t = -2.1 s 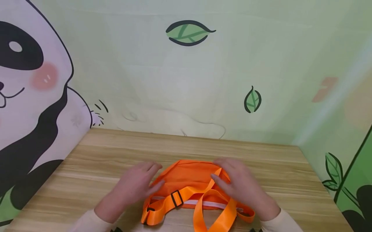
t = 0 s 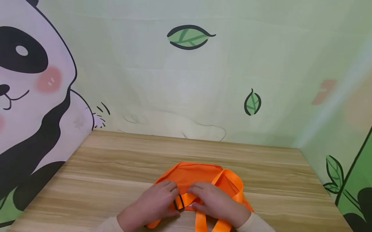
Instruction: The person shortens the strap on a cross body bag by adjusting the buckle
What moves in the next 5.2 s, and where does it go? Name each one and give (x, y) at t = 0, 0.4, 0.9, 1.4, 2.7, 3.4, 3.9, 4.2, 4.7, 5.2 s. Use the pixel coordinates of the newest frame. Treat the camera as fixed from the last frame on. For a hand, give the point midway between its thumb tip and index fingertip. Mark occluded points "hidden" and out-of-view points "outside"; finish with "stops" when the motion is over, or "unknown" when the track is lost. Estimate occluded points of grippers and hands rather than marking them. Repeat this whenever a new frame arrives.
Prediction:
left hand: (177, 199) (177, 197) (178, 192) (179, 186) (183, 179) (185, 181) (180, 175) (183, 178) (183, 178) (180, 175)
right hand: (186, 192) (187, 191) (187, 188) (188, 184) (189, 181) (183, 184) (190, 178) (188, 179) (186, 180) (193, 181)

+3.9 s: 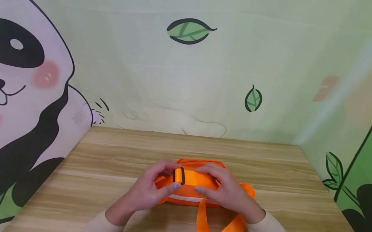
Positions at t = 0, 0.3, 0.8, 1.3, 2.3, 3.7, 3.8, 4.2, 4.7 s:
left hand: (180, 172) (183, 175) (183, 175) (180, 172) (180, 173) (186, 181) (187, 184) (181, 187) (165, 184)

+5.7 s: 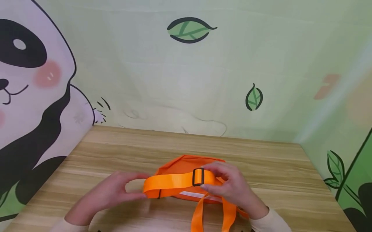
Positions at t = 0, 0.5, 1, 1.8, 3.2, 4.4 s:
left hand: (152, 182) (175, 178) (186, 177) (183, 172) (182, 168) (181, 169)
right hand: (197, 174) (191, 174) (189, 175) (191, 177) stops

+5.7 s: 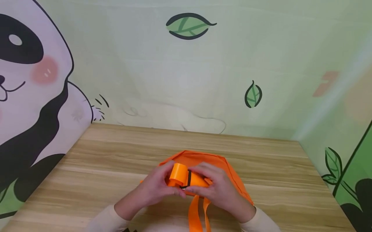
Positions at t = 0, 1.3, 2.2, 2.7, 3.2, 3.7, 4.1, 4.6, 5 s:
left hand: (185, 178) (165, 179) (173, 180) (186, 176) (184, 178) (184, 176) (187, 176) (182, 168) (177, 166)
right hand: (184, 175) (195, 174) (192, 174) (190, 174) (192, 179) (192, 177) (186, 178) (191, 174) (192, 173)

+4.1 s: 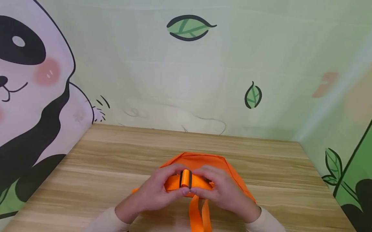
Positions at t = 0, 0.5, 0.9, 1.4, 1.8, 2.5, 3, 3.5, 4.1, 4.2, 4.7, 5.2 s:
left hand: (187, 177) (182, 168) (178, 166) (176, 165) (176, 166) (180, 170) (176, 166) (181, 173) (181, 180) (181, 181) (181, 183) (172, 182)
right hand: (187, 178) (191, 174) (193, 173) (189, 175) (186, 176) (185, 176) (188, 178) (185, 177) (181, 180) (182, 180) (185, 179) (191, 177)

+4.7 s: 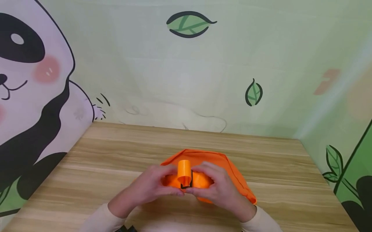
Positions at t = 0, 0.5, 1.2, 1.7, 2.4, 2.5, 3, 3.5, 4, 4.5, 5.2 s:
left hand: (181, 181) (173, 180) (157, 179) (186, 179) (184, 178) (184, 177) (184, 172) (186, 174) (178, 169) (179, 171) (182, 175)
right hand: (186, 177) (191, 175) (196, 175) (187, 176) (195, 177) (194, 177) (189, 175) (186, 176) (194, 176) (192, 176) (190, 177)

